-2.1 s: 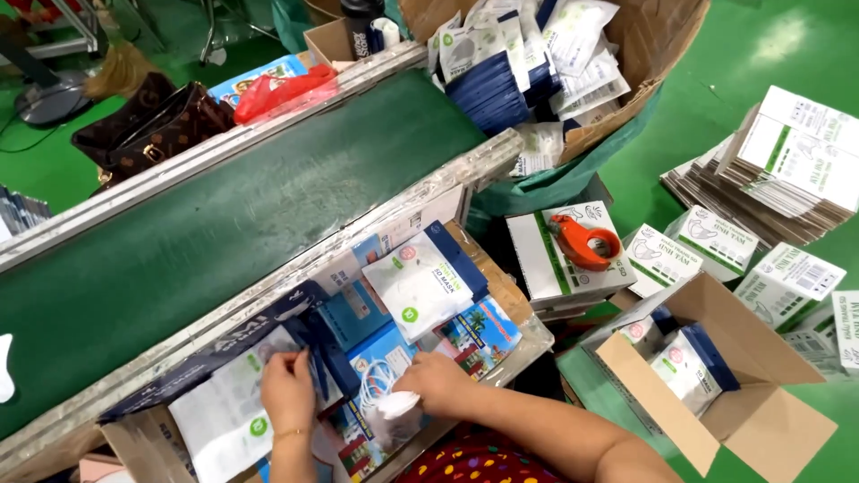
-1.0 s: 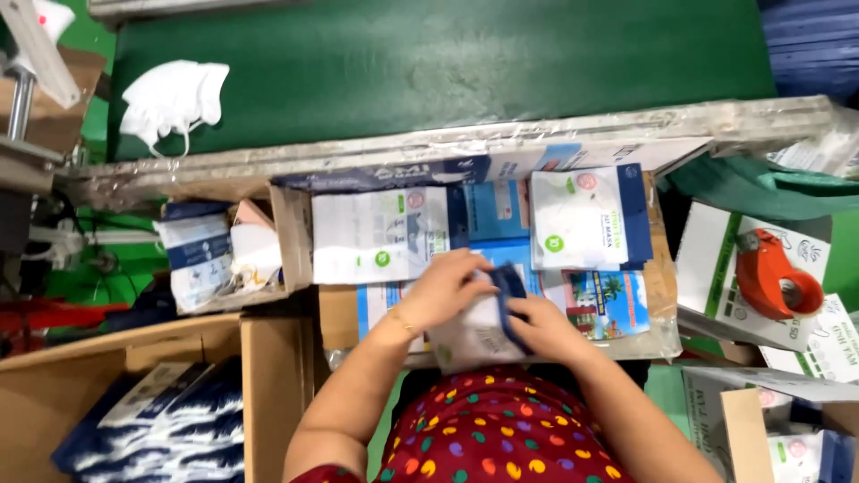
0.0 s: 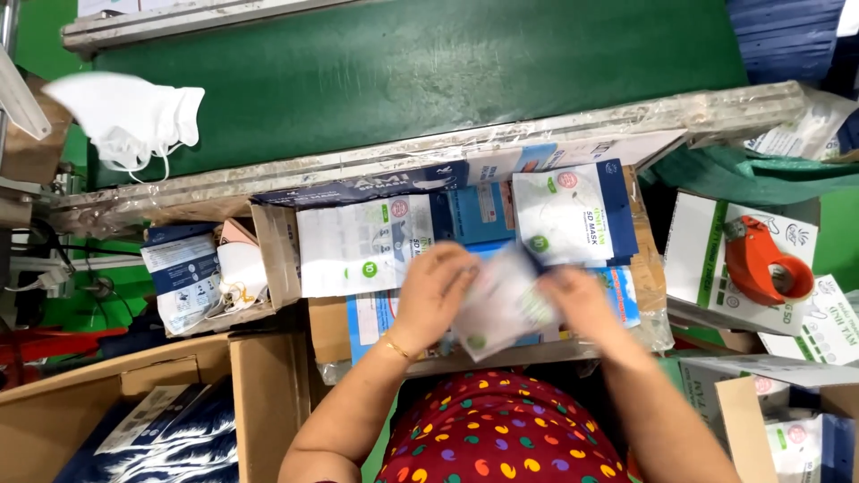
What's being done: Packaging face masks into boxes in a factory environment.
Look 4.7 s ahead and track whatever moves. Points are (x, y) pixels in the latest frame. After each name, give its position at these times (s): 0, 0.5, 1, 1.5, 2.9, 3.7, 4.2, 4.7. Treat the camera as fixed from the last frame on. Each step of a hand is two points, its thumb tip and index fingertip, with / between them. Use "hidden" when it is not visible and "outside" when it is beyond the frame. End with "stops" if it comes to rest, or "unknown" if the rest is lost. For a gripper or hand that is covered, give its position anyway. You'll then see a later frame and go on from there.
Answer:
stack of white face masks: (148, 123) (148, 123) (148, 123) (148, 123) (274, 48) (483, 306) (566, 360) (467, 326)
white and navy mask pouch: (505, 301) (579, 205) (575, 216) stops
left hand: (470, 281)/(471, 262) (479, 284)/(473, 251) (431, 241)/(424, 215) (420, 229)/(416, 204) (282, 94)/(281, 83) (457, 305)/(475, 263) (417, 251)/(416, 231) (431, 247)/(422, 232)
right hand: (546, 281)/(548, 284) (613, 193)/(626, 199) (536, 306)/(527, 291) (493, 319)/(489, 305) (488, 310)/(487, 282) (467, 316)/(474, 281) (529, 324)/(522, 315) (500, 343)/(472, 317)

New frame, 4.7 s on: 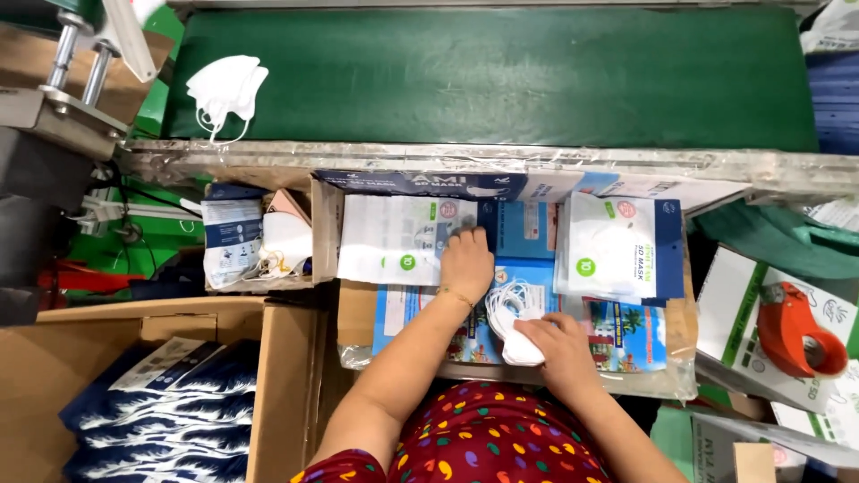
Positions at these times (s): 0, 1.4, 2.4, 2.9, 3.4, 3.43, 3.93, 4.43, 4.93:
white and navy mask pouch: (423, 241) (499, 326) (612, 275) (623, 248) hidden hidden hidden hidden hidden
bunch of filled mask pouches: (619, 250) (619, 250) (619, 250) (616, 250) outside outside outside outside hidden
left hand: (483, 250)/(477, 234) (519, 303)/(514, 300) (578, 256)/(562, 215) (579, 263)/(571, 203) (613, 455)/(675, 401) (616, 452)/(678, 397) (614, 416)/(653, 381) (619, 414)/(651, 386) (594, 372)/(615, 345)
right hand: (542, 355)/(519, 324) (529, 343)/(523, 334) (646, 267)/(647, 266) (651, 269)/(707, 233) outside outside outside (759, 445)/(837, 456) (696, 348)/(724, 325)

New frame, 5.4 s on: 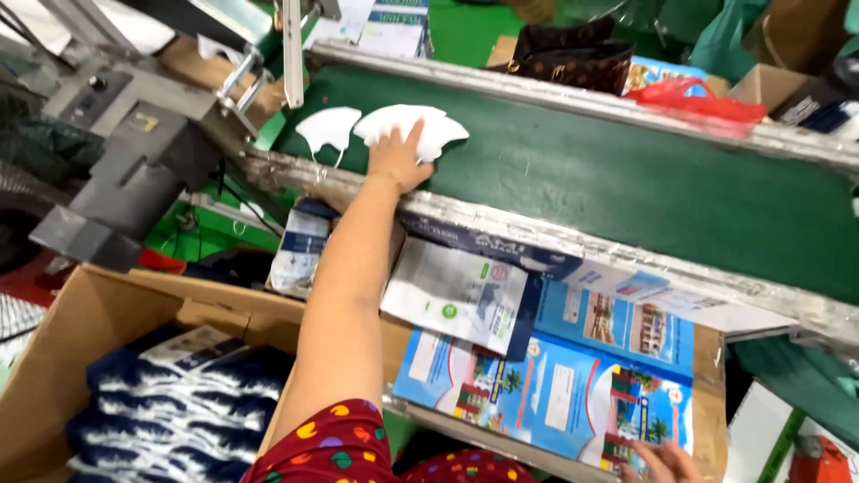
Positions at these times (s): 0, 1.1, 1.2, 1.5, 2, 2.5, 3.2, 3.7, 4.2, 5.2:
stack of white face masks: (409, 130) (585, 407) (596, 427) (626, 407) (580, 394) (582, 385) hidden hidden hidden hidden
white and navy mask pouch: (467, 299) (467, 299) (467, 299) (468, 313) (549, 327) (547, 378) (549, 427) (545, 426) (646, 376) (651, 370)
left hand: (424, 167)/(422, 123) (560, 419)/(592, 377) (531, 356)/(539, 328) (527, 347)/(527, 338) (553, 356)/(551, 350) (561, 380)/(558, 364) (569, 408)/(561, 398) (557, 389)/(552, 386) (531, 338)/(530, 314) (530, 338)/(532, 324)
right hand: (616, 454)/(631, 444) (566, 414)/(571, 396) (608, 443)/(604, 427) (625, 418)/(628, 410) (584, 408)/(596, 384) (568, 410)/(570, 398) (574, 429)/(584, 396) (576, 427)/(577, 426) (661, 394)/(689, 381) (571, 414)/(573, 404)

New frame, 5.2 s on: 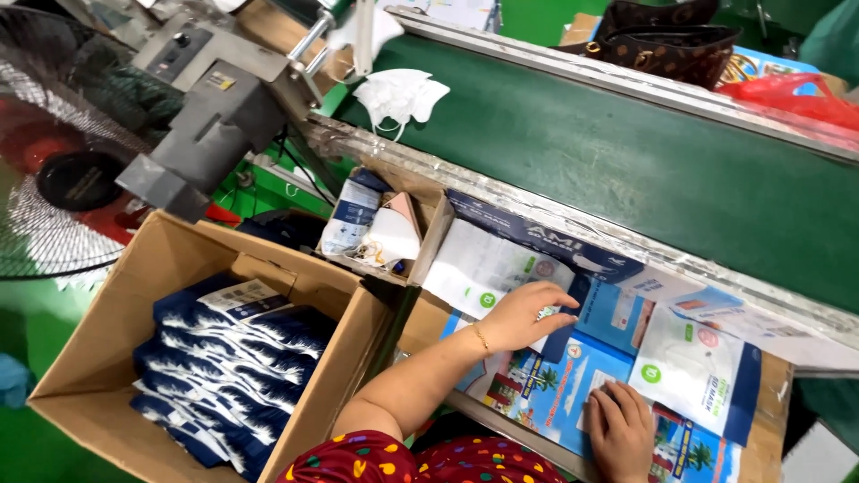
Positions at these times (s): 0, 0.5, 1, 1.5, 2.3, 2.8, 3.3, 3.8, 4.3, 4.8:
stack of white face masks: (400, 97) (400, 97) (400, 97) (467, 88) (589, 413) (635, 434) (642, 405) (625, 390) hidden hidden
white and navy mask pouch: (503, 279) (503, 279) (503, 279) (503, 279) (503, 279) (505, 300) (590, 330) (594, 382) (587, 400) (582, 421)
left hand: (569, 322)/(573, 307) (567, 321)/(570, 307) (564, 303)/(568, 287) (465, 124)/(462, 95) (553, 422)/(597, 372) (541, 333)/(541, 320) (594, 368)/(593, 353) (599, 369)/(596, 347) (574, 353)/(570, 349) (580, 402)/(575, 394)
right hand: (592, 401)/(597, 392) (591, 401)/(597, 392) (596, 398)/(604, 391) (588, 393)/(595, 385) (554, 422)/(584, 387) (615, 442)/(620, 427) (606, 403)/(626, 384) (579, 402)/(584, 390) (576, 413)/(578, 402) (578, 418)/(577, 409)

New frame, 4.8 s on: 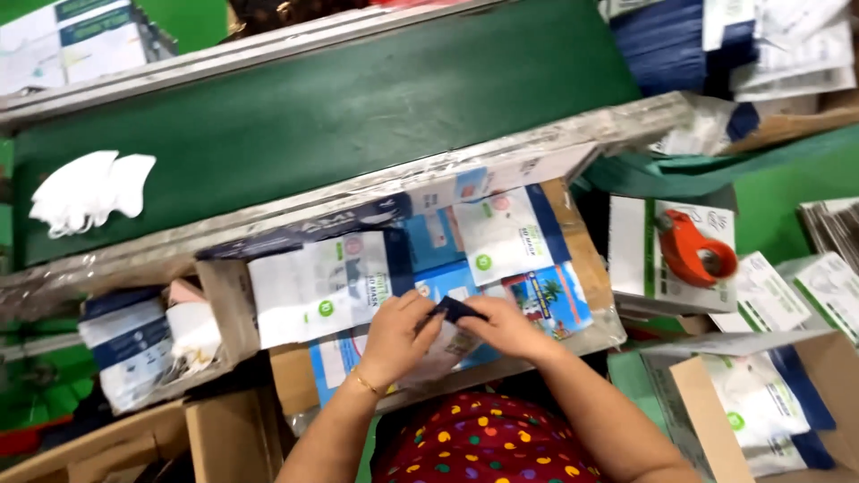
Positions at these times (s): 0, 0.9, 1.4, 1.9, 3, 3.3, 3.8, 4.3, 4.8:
stack of white face masks: (91, 189) (91, 189) (91, 189) (91, 189) (91, 189) (91, 189) (121, 137) (405, 271) (447, 329)
white and navy mask pouch: (440, 342) (511, 232) (528, 226) stops
left hand: (444, 317)/(437, 313) (426, 310)/(424, 290) (436, 307)/(434, 288) (443, 302)/(443, 294) (422, 294)/(418, 281) (419, 293)/(414, 281) (244, 153)/(171, 83) (378, 284)/(385, 269) (432, 351)/(436, 287)
right hand: (461, 322)/(457, 315) (540, 230)/(558, 221) (484, 291)/(484, 272) (457, 313)/(454, 297) (441, 309)/(437, 287) (436, 310)/(433, 290) (433, 312)/(429, 293) (464, 290)/(452, 261) (450, 351)/(448, 308)

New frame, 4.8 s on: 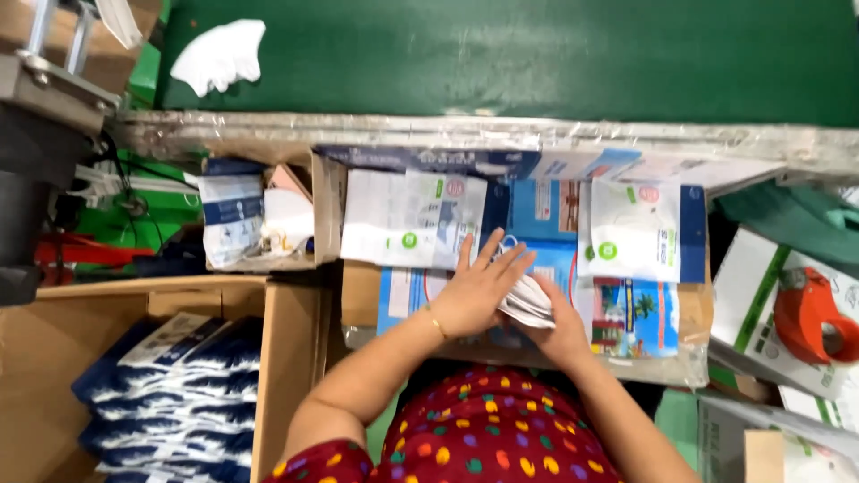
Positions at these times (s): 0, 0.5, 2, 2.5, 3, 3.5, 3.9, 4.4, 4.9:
stack of white face masks: (528, 301) (533, 288) (548, 279) hidden hidden hidden hidden hidden hidden
white and navy mask pouch: (446, 221) (446, 221) (516, 286) (521, 330) (549, 317) (578, 284) (660, 231) (681, 232) (681, 232)
left hand: (499, 316)/(530, 257) (503, 301)/(532, 255) (518, 269)/(509, 238) (533, 288)/(525, 283) (532, 280)/(531, 273) (527, 272)/(533, 254) (534, 289)/(543, 264) (523, 284)/(531, 261) (501, 251)/(505, 229)
right hand: (516, 324)/(531, 282) (531, 309)/(534, 270) (534, 302)/(530, 288) (534, 324)/(530, 315) (555, 301)/(566, 277) (624, 272)/(621, 273) (697, 231)/(730, 219) (559, 257)/(570, 229) (530, 292)/(531, 275)

